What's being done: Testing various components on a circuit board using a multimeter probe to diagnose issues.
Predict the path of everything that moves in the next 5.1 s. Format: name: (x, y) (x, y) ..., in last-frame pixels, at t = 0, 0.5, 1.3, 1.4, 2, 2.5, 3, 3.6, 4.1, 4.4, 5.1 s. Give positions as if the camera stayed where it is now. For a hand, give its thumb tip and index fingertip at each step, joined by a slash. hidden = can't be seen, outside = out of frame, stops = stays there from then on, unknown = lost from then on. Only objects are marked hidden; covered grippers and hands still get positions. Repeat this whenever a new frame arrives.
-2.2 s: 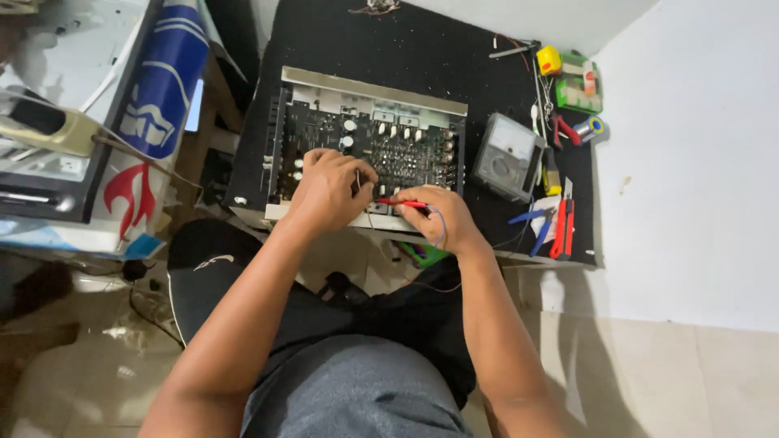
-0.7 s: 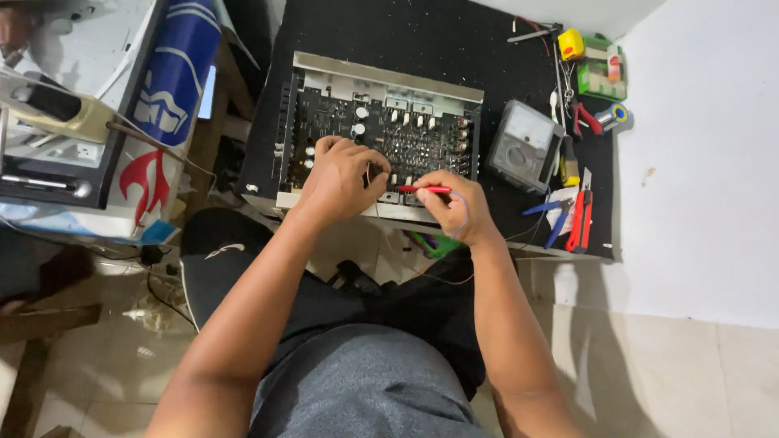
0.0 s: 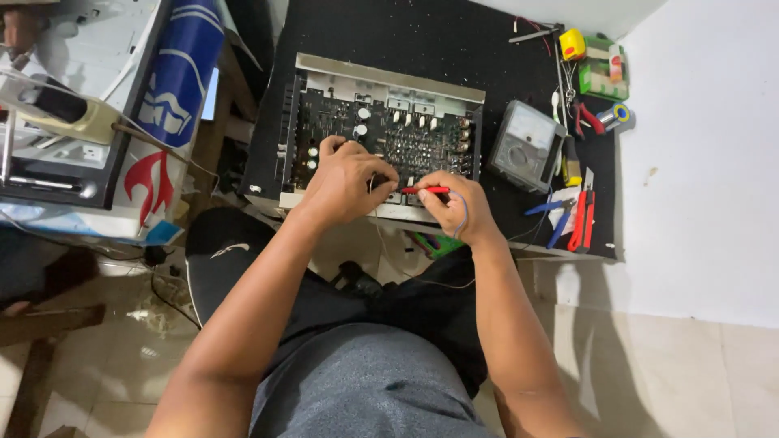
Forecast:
red multimeter probe: (425, 190) (427, 191) (431, 189) (431, 189) (431, 188) (439, 188) (438, 186) (438, 186) (442, 186) (449, 187) (449, 187)
black multimeter probe: (379, 180) (379, 182) (380, 183) (381, 182) (380, 184) (385, 185) (386, 189) (389, 190) (390, 190) (394, 186) (395, 192)
left hand: (392, 186)/(392, 180) (392, 188)/(392, 185) (394, 189)/(394, 185) (393, 190)/(393, 184) (396, 188)/(395, 183) (399, 192)/(400, 183) (403, 198)/(401, 188) (401, 196)/(397, 193) (406, 197)/(402, 190) (408, 197)/(407, 186) (408, 199)/(412, 191)
right hand: (420, 194)/(420, 189) (421, 193)/(420, 190) (424, 189)/(423, 188) (424, 190)/(423, 188) (425, 189)/(423, 186) (433, 188)/(431, 187) (431, 187)/(430, 187) (431, 188)/(431, 187) (437, 186)/(434, 185) (444, 184)/(440, 184) (443, 185)/(441, 187)

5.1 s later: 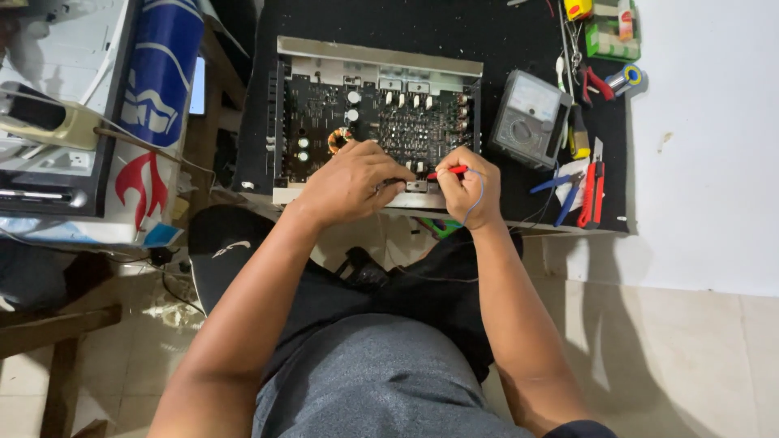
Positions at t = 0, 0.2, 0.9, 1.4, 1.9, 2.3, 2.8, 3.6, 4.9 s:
red multimeter probe: (448, 172) (448, 171) (449, 171) (455, 165) (451, 157) (435, 155) stops
black multimeter probe: (391, 181) (394, 182) (396, 185) (371, 159) (365, 145) (376, 149) (384, 153) (383, 155) (390, 151)
left hand: (405, 187)/(409, 179) (406, 188)/(411, 180) (409, 193)/(412, 181) (390, 159)/(400, 151) (377, 143)/(380, 132) (386, 152)/(388, 142) (394, 156)/(392, 148) stops
right hand: (442, 170)/(439, 172) (442, 170)/(439, 172) (442, 169)/(439, 172) (451, 163)/(446, 161) (443, 156)/(441, 152) (434, 158)/(427, 152) stops

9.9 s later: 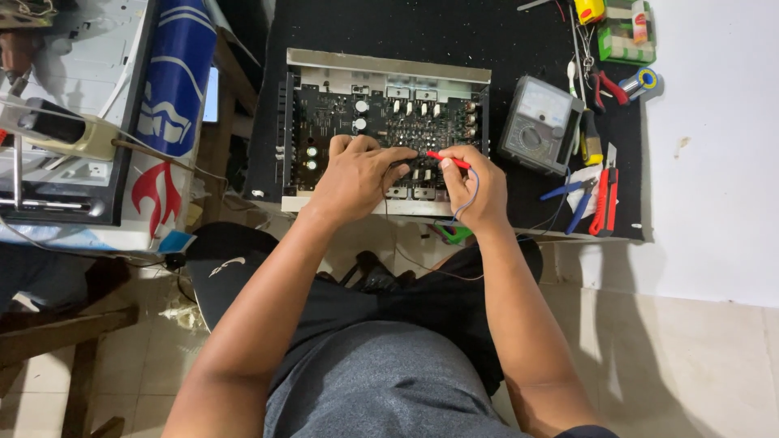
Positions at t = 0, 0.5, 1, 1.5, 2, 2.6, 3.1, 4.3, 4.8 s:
black multimeter probe: (399, 163) (401, 159) (402, 159) (402, 162) (401, 162) (356, 134) (359, 136) (363, 140) (375, 145)
left hand: (408, 169)/(410, 155) (409, 166)/(410, 151) (409, 166)/(411, 152) (410, 168)/(411, 156) (409, 169)/(412, 157) (366, 134)/(369, 125) (371, 137)/(374, 127) (375, 141)/(375, 133) (389, 146)/(390, 138)
right hand: (444, 161)/(438, 157) (447, 163)/(442, 159) (445, 162)/(441, 159) (444, 161)/(441, 157) (444, 161)/(440, 157) (443, 162)/(441, 157) (445, 162)/(445, 156) (451, 163)/(454, 159) (446, 161)/(443, 153)

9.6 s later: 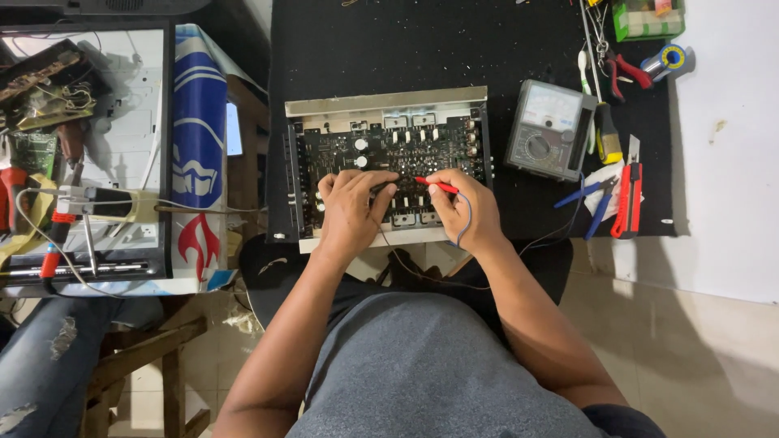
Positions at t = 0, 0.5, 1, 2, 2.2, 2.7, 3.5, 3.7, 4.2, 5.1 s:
red multimeter probe: (437, 185) (437, 186) (437, 184) (433, 178) (430, 186) (433, 189) (449, 179) (453, 178) (445, 181) (437, 184)
right hand: (432, 189)/(429, 183) (432, 188)/(427, 183) (432, 189)/(428, 182) (428, 180)/(425, 184) (423, 188)/(420, 189) (427, 196)/(423, 188) (444, 183)/(441, 176) (449, 182)/(444, 174) (444, 185)/(440, 178) (431, 189)/(426, 181)

